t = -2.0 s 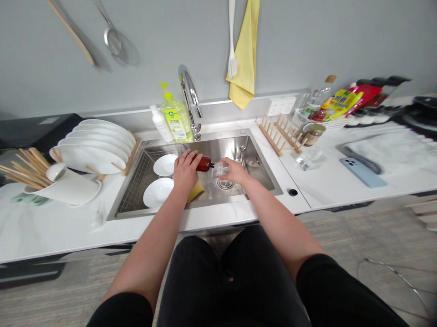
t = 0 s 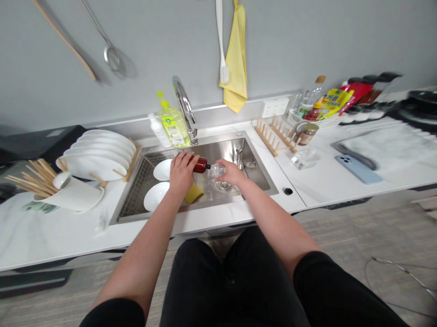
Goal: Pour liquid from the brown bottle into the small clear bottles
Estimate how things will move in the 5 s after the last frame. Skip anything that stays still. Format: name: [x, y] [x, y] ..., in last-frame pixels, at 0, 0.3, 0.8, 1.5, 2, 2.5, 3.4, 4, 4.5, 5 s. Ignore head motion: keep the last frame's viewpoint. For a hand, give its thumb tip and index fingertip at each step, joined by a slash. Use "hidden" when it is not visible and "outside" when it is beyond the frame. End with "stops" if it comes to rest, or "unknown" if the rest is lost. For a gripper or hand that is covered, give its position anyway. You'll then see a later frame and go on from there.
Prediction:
brown bottle with white label: [198, 164] [198, 162] [199, 160] [200, 158] [201, 156] [203, 155] [205, 153] [193, 166] [177, 191] [181, 191]
small clear square bottle: [216, 171] [216, 170] [217, 168] [218, 167] [218, 166] [218, 166] [217, 166] [216, 168] [215, 174] [239, 201]
left hand: [192, 168]/[200, 156] [191, 167]/[200, 154] [191, 165]/[201, 153] [194, 161]/[204, 151] [194, 160]/[206, 149] [196, 159]/[208, 147] [199, 157]/[213, 148] [191, 173]/[190, 157] [188, 196]/[173, 186] [190, 197]/[176, 184]
right hand: [214, 181]/[215, 164] [214, 180]/[215, 163] [214, 179]/[215, 162] [214, 178]/[215, 160] [213, 176]/[216, 159] [213, 176]/[215, 159] [212, 176]/[215, 159] [212, 179]/[213, 161] [213, 185]/[216, 167] [239, 214]/[242, 190]

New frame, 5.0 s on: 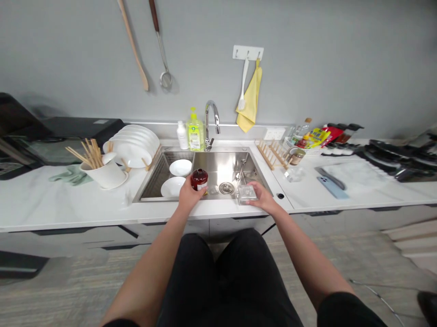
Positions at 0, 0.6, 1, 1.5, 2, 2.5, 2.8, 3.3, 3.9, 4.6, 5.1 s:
brown bottle with white label: [199, 182] [199, 181] [199, 181] [199, 181] [200, 197] [182, 201] [187, 202] [218, 229] [222, 234] [226, 241] [231, 241]
small clear square bottle: [247, 193] [249, 199] stops
black bottle cap: [281, 195] [281, 195] [282, 196] [283, 196] [272, 201] [282, 204] [276, 205] [227, 226] [233, 232] [238, 241] [234, 231]
left hand: [206, 187]/[196, 176] [206, 188]/[196, 176] [206, 188]/[196, 176] [206, 187]/[196, 176] [209, 205]/[197, 191] [192, 208]/[181, 198] [196, 211]/[185, 198] [223, 248]/[215, 218] [230, 256]/[222, 225] [232, 259]/[226, 228] [236, 259]/[229, 227]
right hand: [245, 203]/[248, 186] [249, 209]/[248, 192] [271, 197]/[272, 186] [279, 197]/[280, 195] [270, 203]/[274, 199] [282, 204]/[287, 203] [272, 208]/[275, 203] [225, 234]/[227, 218] [226, 233]/[228, 223] [226, 244]/[219, 226] [227, 262]/[227, 225]

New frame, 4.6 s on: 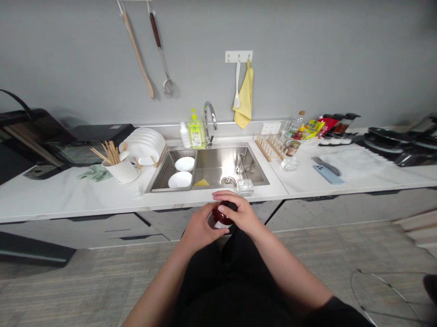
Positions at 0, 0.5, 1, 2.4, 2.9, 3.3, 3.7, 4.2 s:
brown bottle with white label: [223, 215] [226, 213] [311, 175] [317, 172] stops
black bottle cap: [227, 206] [227, 203] [319, 167] [326, 163] stops
white pump top with tube: [139, 190] [139, 190] [139, 190] [136, 191] [225, 177] [243, 174] [245, 178] [246, 179]
left hand: [228, 229]/[223, 205] [230, 228]/[225, 205] [196, 187]/[191, 181] [142, 193]/[131, 193] [228, 179]/[225, 179] [246, 177]/[243, 179] [247, 182]/[249, 178] [244, 183]/[247, 171]
right hand: [219, 209]/[214, 198] [220, 223]/[220, 198] [301, 173]/[320, 164] [240, 200]/[249, 179] [242, 195]/[245, 179] stops

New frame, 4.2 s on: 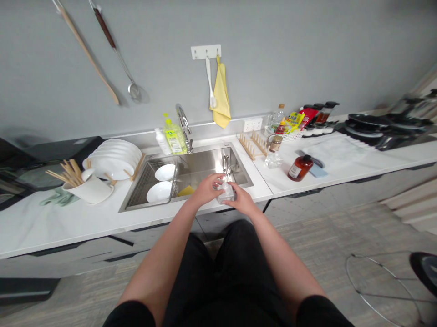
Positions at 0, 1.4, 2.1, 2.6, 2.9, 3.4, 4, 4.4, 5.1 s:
small clear square bottle: [227, 193] [226, 193] [226, 193] [225, 193] [244, 187] [275, 170] [270, 170] stops
white pump top with tube: [224, 185] [223, 186] [223, 186] [223, 185] [245, 181] [278, 163] [273, 163] stops
left hand: [224, 190]/[225, 176] [227, 192]/[225, 176] [229, 192]/[225, 175] [219, 192]/[215, 177] [194, 190]/[194, 186] [196, 192]/[196, 188] [188, 189]/[188, 189] stops
right hand: [222, 202]/[226, 183] [222, 202]/[225, 183] [222, 203]/[226, 184] [222, 203]/[226, 184] [239, 193]/[249, 181] [267, 173]/[283, 168] [219, 195]/[227, 198] [221, 196]/[228, 198] [295, 170]/[315, 165]

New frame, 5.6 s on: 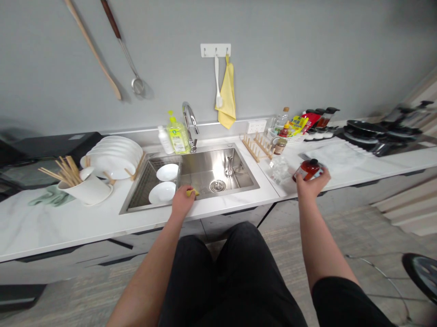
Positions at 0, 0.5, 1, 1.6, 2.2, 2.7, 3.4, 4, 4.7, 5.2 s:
brown bottle with white label: [306, 172] [297, 190] [223, 236] [219, 239] [229, 222] [260, 162] stops
black bottle cap: [314, 163] [310, 180] [216, 225] [207, 232] [196, 215] [165, 196] [165, 198] [90, 210] [106, 207] [106, 207]
left hand: [192, 192]/[193, 190] [193, 191]/[193, 189] [219, 227]/[226, 216] [219, 227]/[219, 221] [200, 214]/[198, 205] [170, 196]/[168, 194] [170, 197]/[167, 195] [100, 209]/[97, 208] [109, 209]/[96, 205] [176, 201]/[171, 191]
right hand: [298, 174]/[320, 167] [279, 197]/[291, 186] [220, 254]/[214, 216] [213, 253]/[212, 219] [223, 235]/[230, 207] [253, 165]/[262, 156] [253, 172]/[264, 167] [246, 184]/[246, 185] [250, 187]/[251, 184] [275, 180]/[299, 172]

